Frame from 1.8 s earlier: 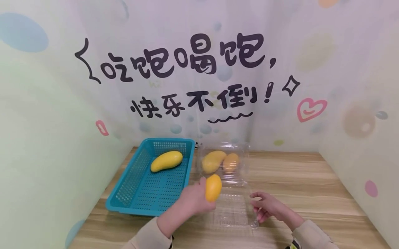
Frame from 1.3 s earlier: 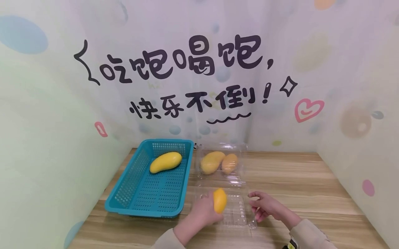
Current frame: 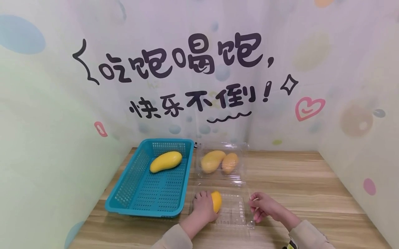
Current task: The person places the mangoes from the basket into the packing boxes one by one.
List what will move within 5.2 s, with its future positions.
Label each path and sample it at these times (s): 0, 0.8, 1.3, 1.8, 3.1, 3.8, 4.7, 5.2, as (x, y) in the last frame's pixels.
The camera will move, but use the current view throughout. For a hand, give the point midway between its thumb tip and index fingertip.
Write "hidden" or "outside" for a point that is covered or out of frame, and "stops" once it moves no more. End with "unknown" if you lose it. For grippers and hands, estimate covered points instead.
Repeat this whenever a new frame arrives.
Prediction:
large yellow mango: (166, 161) (166, 161) (169, 160) (171, 163) (182, 175) (182, 147) (237, 199) (237, 202)
left hand: (212, 204) (173, 151) (167, 163) (169, 163) (182, 169) (184, 143) (238, 192) (236, 195)

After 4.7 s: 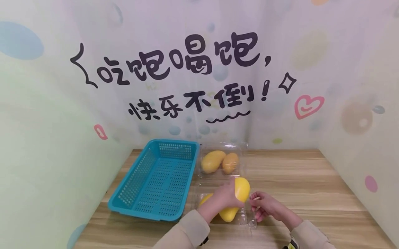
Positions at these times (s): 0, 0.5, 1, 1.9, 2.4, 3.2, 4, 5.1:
large yellow mango: (236, 199) (236, 202) (234, 205) (242, 210) stops
clear plastic clamshell box: (224, 207) (224, 207) (224, 207) (225, 207) (234, 210) stops
left hand: (238, 192) (236, 195) (236, 198) (213, 183) (206, 183) (203, 174) (204, 170) (204, 208)
right hand: (248, 201) (248, 200) (248, 200) (251, 201) (260, 206) (260, 175) (266, 165) (269, 212)

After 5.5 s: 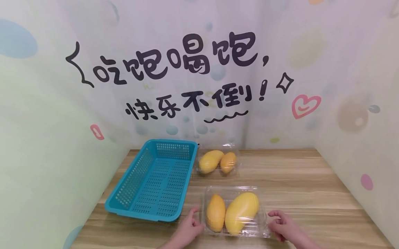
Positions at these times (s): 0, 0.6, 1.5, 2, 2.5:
small orange-yellow mango: (216, 212) (216, 212) (215, 210) (214, 198) (210, 192)
large yellow mango: (242, 212) (242, 212) (241, 209) (238, 198) (233, 191)
clear plastic clamshell box: (234, 212) (233, 211) (232, 208) (228, 197) (225, 191)
left hand: (202, 218) (205, 227) (204, 224) (202, 210) (200, 203)
right hand: (267, 221) (262, 225) (261, 222) (256, 208) (251, 200)

